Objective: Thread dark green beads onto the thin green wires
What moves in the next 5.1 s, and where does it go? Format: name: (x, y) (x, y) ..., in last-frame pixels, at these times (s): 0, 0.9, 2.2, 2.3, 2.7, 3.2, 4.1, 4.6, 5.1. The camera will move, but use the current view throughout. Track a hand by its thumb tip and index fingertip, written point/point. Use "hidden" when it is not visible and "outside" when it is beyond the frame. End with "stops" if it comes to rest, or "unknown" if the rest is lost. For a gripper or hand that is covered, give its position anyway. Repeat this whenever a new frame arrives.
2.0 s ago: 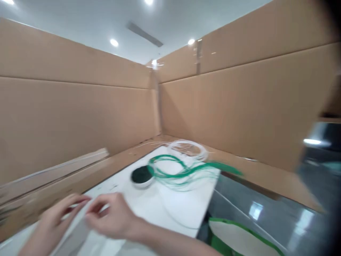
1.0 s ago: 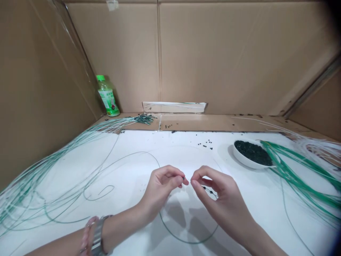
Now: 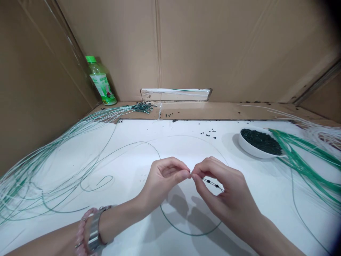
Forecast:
thin green wire paired with a white strand: (192, 235) (189, 236) (191, 235) (192, 238) (189, 237) (204, 228) (215, 215) (215, 215) (216, 220)
left hand: (191, 171)/(189, 174) (189, 170)/(190, 175) (187, 172)/(189, 180) (187, 170)/(188, 178) (188, 164)/(187, 171) (208, 160)/(205, 160) (212, 132)/(206, 136) (214, 133)/(210, 131) (225, 153)/(213, 151)
right hand: (198, 176)/(197, 184) (193, 174)/(194, 182) (192, 176)/(194, 180) (191, 175)/(191, 177) (196, 171)/(193, 170) (210, 162)/(209, 168) (234, 142)/(234, 147) (230, 145)/(231, 150) (226, 161)/(227, 165)

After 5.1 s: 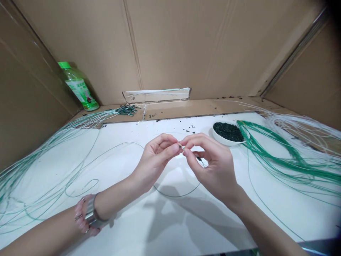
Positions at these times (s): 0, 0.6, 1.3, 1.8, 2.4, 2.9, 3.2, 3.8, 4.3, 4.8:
left hand: (183, 145)/(177, 144) (179, 147)/(174, 146) (181, 150)/(175, 147) (180, 152)/(179, 150) (180, 151)/(181, 153) (178, 148)/(177, 150) (179, 150)/(179, 152) stops

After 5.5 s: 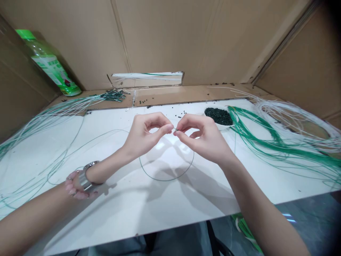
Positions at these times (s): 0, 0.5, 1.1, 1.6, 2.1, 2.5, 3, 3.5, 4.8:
thin green wire paired with a white strand: (165, 180) (174, 164) (178, 161) (166, 177) (173, 167) (178, 164) (176, 163) (177, 162) (175, 166)
dark green bead: hidden hidden hidden hidden hidden (185, 119) (186, 122) (185, 122) (197, 163)
left hand: (176, 127)/(172, 131) (180, 103)/(182, 108) (181, 113)/(179, 116) (165, 90)/(170, 91) (173, 102)/(174, 105) (187, 115)/(184, 117) (187, 121)/(186, 120) (187, 122)/(183, 121) (181, 119)/(184, 117)
right hand: (178, 134)/(178, 137) (192, 113)/(191, 116) (193, 114)/(194, 116) (169, 141)/(165, 144) (187, 126)/(188, 129) (192, 122)/(191, 127) (191, 125)/(191, 128) (189, 126)/(189, 130) (188, 120)/(189, 125)

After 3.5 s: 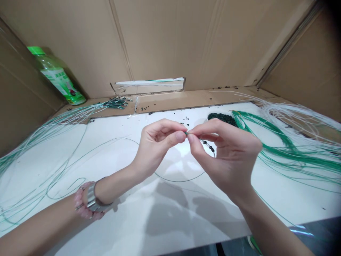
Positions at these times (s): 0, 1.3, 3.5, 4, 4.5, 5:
thin green wire paired with a white strand: (177, 181) (175, 183) (235, 243) outside (132, 247) (135, 235)
dark green bead: (186, 133) (201, 179) hidden hidden hidden hidden
left hand: (188, 134)/(184, 133) (182, 129)/(185, 128) (227, 148)/(224, 151) (145, 116)/(145, 117) (134, 142)/(138, 142) (139, 141)/(138, 137)
right hand: (191, 138)/(190, 144) (189, 131)/(190, 136) (259, 112)/(257, 120) (152, 154)/(153, 157) (135, 142)/(140, 148) (145, 143)/(146, 149)

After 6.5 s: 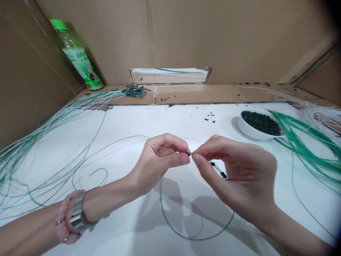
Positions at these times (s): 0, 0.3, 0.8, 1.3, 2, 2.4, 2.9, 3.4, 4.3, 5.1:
thin green wire paired with a white strand: (194, 239) (193, 239) (192, 237) (192, 237) (193, 237) (193, 237) (193, 239) (194, 241) (188, 232) (191, 234)
left hand: (192, 158)/(184, 152) (192, 157)/(184, 152) (192, 156)/(183, 151) (192, 158)/(184, 153) (192, 159)/(184, 152) (192, 160)/(185, 153) (190, 158)/(190, 153) (185, 152)/(193, 151) (186, 152)/(184, 152) (185, 155)/(184, 155)
right hand: (195, 160)/(195, 166) (196, 160)/(196, 166) (195, 160)/(195, 166) (194, 160)/(196, 166) (196, 160)/(197, 166) (196, 160)/(195, 166) (194, 160)/(196, 169) (194, 156)/(197, 166) (199, 151)/(198, 161) (196, 153)/(191, 163)

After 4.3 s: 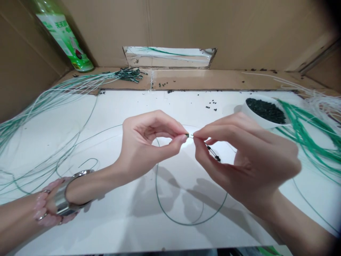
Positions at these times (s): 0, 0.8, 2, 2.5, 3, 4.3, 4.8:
thin green wire paired with a white strand: (186, 225) (190, 226) (190, 232) (190, 229) (188, 235) outside (243, 250)
left hand: (186, 139)/(184, 138) (184, 142)/(184, 141) (183, 133)/(190, 136) (182, 134)/(191, 136) (179, 135)/(180, 140) (203, 94)/(200, 94) (204, 88)/(201, 90)
right hand: (201, 137)/(200, 148) (197, 139)/(192, 151) (189, 145)/(193, 132) (191, 141)/(195, 132) (190, 143)/(190, 146) (204, 148)/(201, 148) (227, 123)/(224, 126)

